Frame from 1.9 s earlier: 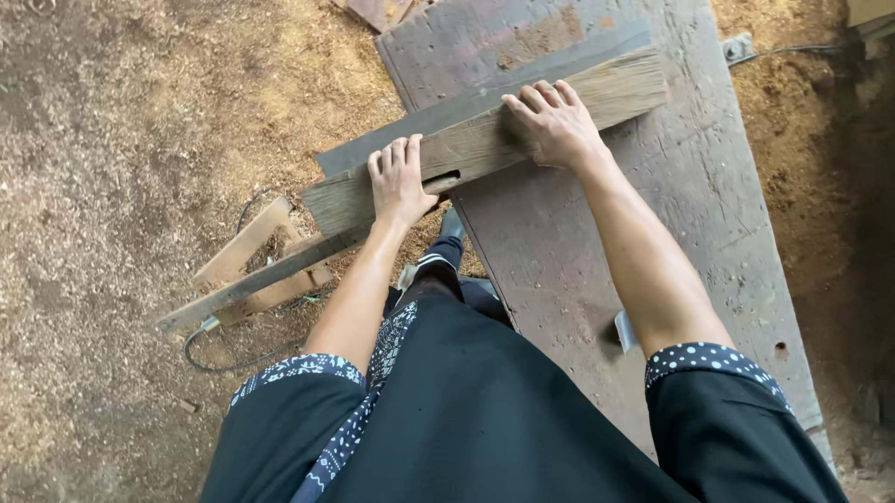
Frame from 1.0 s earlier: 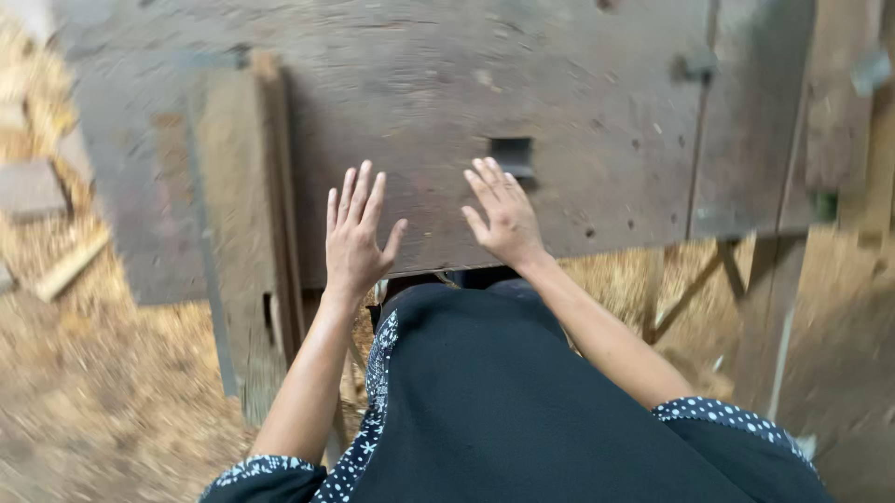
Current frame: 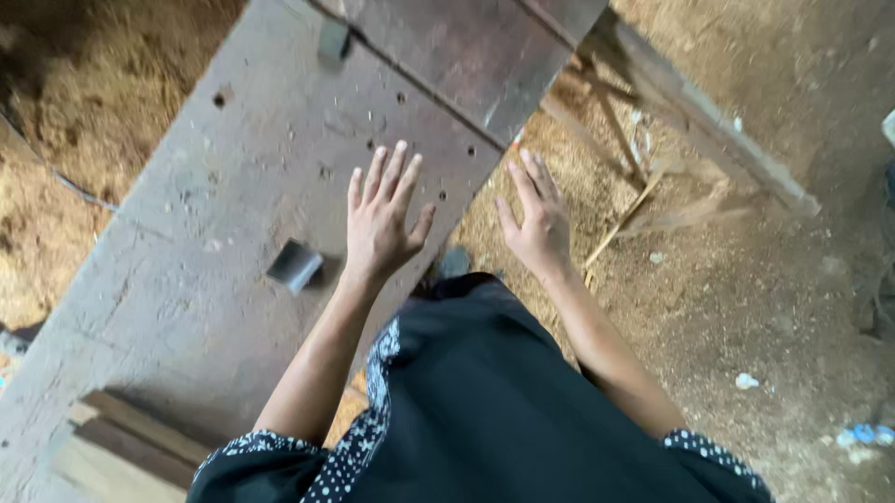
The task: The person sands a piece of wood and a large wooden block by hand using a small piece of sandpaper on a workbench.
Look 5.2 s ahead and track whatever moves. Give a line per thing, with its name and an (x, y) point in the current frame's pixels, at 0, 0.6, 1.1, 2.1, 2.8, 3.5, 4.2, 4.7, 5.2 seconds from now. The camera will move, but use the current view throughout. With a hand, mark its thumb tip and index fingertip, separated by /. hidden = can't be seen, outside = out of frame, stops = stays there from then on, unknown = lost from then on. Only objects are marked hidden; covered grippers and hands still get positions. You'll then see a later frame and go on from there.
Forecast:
reddish-brown wooden block: hidden outside outside outside outside outside (125, 56) (137, 54) (155, 57)
small dark sandpaper square: (295, 265) (295, 265) (295, 265) (295, 265) (295, 265) (295, 265) (295, 265) (295, 265) (179, 8)
left hand: (428, 207)/(415, 155) (469, 47)/outside outside outside (433, 31)/(447, 7) (261, 80)/(260, 44) (156, 121)/(151, 92) (186, 133)/(158, 77) (193, 137)/(168, 75)
right hand: (498, 197)/(511, 159) (527, 93)/(552, 58) outside (619, 56)/(639, 20) (572, 83)/(567, 46) (400, 57)/(382, 33) (299, 88)/(276, 70) (262, 56)/(274, 43) (240, 30)/(241, 21)

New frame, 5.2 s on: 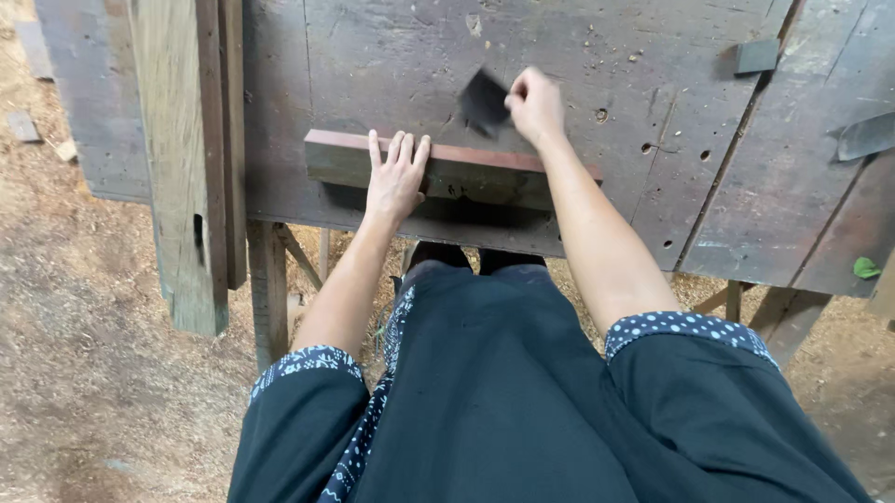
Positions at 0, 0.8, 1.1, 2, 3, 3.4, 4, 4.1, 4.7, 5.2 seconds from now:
reddish-brown wooden block: (450, 170) (436, 184) (436, 202) (435, 203) (434, 206) (437, 204) (432, 205) stops
small dark sandpaper square: (485, 102) (480, 181) (496, 204) (486, 204) (480, 225) (465, 223) (541, 201) (498, 192) (520, 198) (475, 198)
left hand: (414, 197)/(422, 134) (409, 205)/(422, 151) (407, 221)/(426, 172) (410, 238)/(417, 188) (413, 241)/(417, 185) (409, 244)/(418, 186) (416, 241)/(433, 197) (419, 241)/(432, 195) (419, 245)/(415, 180) (418, 245)/(416, 180)
right hand: (508, 100)/(515, 93) (481, 205)/(485, 179) (491, 228)/(498, 205) (478, 221)/(477, 202) (477, 241)/(475, 221) (474, 238)/(469, 218) (523, 211)/(520, 194) (494, 213)/(490, 193) (510, 216)/(505, 194) (479, 219)/(473, 199)

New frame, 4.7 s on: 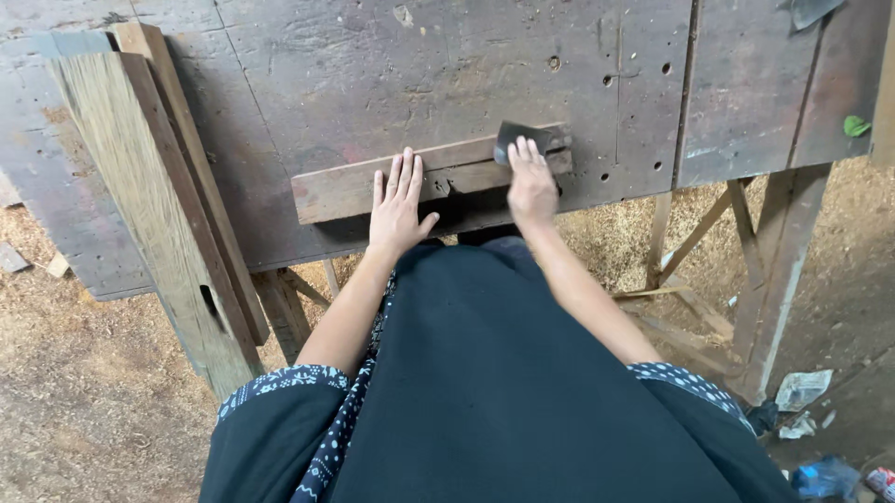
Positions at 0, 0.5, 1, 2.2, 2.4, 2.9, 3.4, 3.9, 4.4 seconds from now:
small dark sandpaper square: (520, 142) (477, 156) (466, 179) (496, 170) (492, 173) (516, 142) (505, 154) (545, 144) (520, 132)
right hand: (514, 164)/(504, 145) (486, 177)/(474, 159) (480, 199)/(463, 183) (497, 191)/(495, 183) (487, 191)/(484, 178) (501, 160)/(503, 166) (502, 180)/(491, 161) (546, 167)/(537, 149) (520, 155)/(511, 135)

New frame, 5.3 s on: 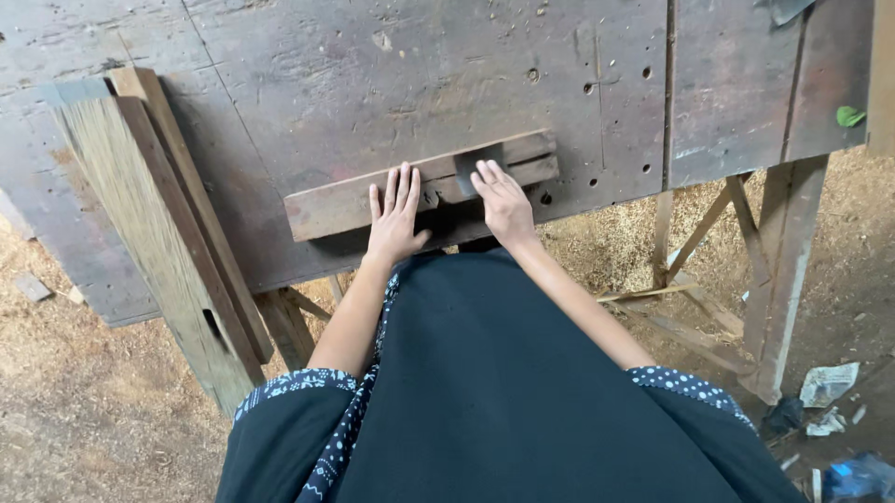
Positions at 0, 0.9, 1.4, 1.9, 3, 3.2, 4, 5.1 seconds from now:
small dark sandpaper square: (480, 166) (486, 166) (488, 171) (465, 178) (469, 177) (513, 168) (485, 175) (486, 150)
left hand: (427, 239)/(413, 175) (428, 242)/(415, 174) (417, 231)/(399, 182) (394, 221)/(391, 183) (400, 217)/(394, 185) (400, 216)/(394, 185) (406, 216)/(405, 183) (413, 218)/(404, 176)
right hand: (489, 192)/(478, 176) (498, 187)/(484, 170) (486, 194)/(480, 179) (472, 204)/(462, 191) (473, 201)/(463, 191) (502, 184)/(498, 179) (477, 199)/(473, 188) (484, 171)/(476, 156)

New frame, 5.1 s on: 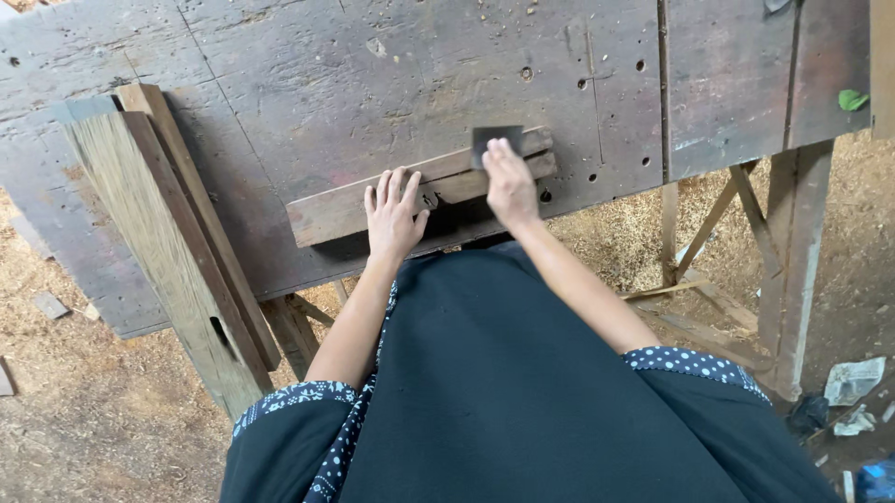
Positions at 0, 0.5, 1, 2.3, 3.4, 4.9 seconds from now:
small dark sandpaper square: (496, 144) (460, 159) (515, 135) (508, 154) (489, 149) (471, 157)
right hand: (495, 165)/(486, 150) (466, 183)/(455, 172) (510, 161)/(499, 153) (513, 177)/(503, 166) (497, 162)/(492, 159) (477, 172)/(468, 165)

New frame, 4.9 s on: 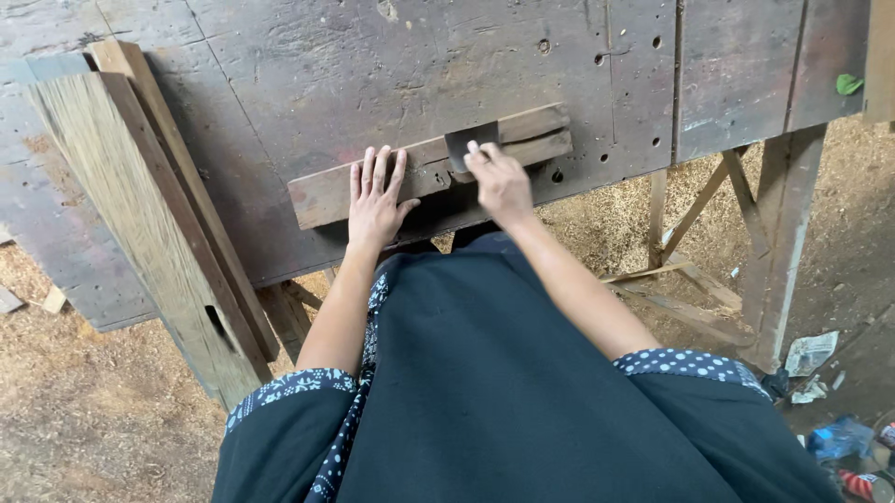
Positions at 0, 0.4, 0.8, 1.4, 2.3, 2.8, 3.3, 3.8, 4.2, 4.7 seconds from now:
small dark sandpaper square: (473, 145) (505, 133) (539, 121) (482, 152) (546, 121) (496, 129) (488, 130) (490, 128) (484, 124) (434, 127)
right hand: (479, 160)/(469, 154) (509, 154)/(496, 150) (530, 140)/(527, 127) (489, 176)/(478, 165) (537, 130)/(535, 119) (484, 153)/(481, 133) (489, 154)/(482, 154) (484, 148)/(477, 133) (470, 141)/(465, 138) (430, 148)/(425, 140)

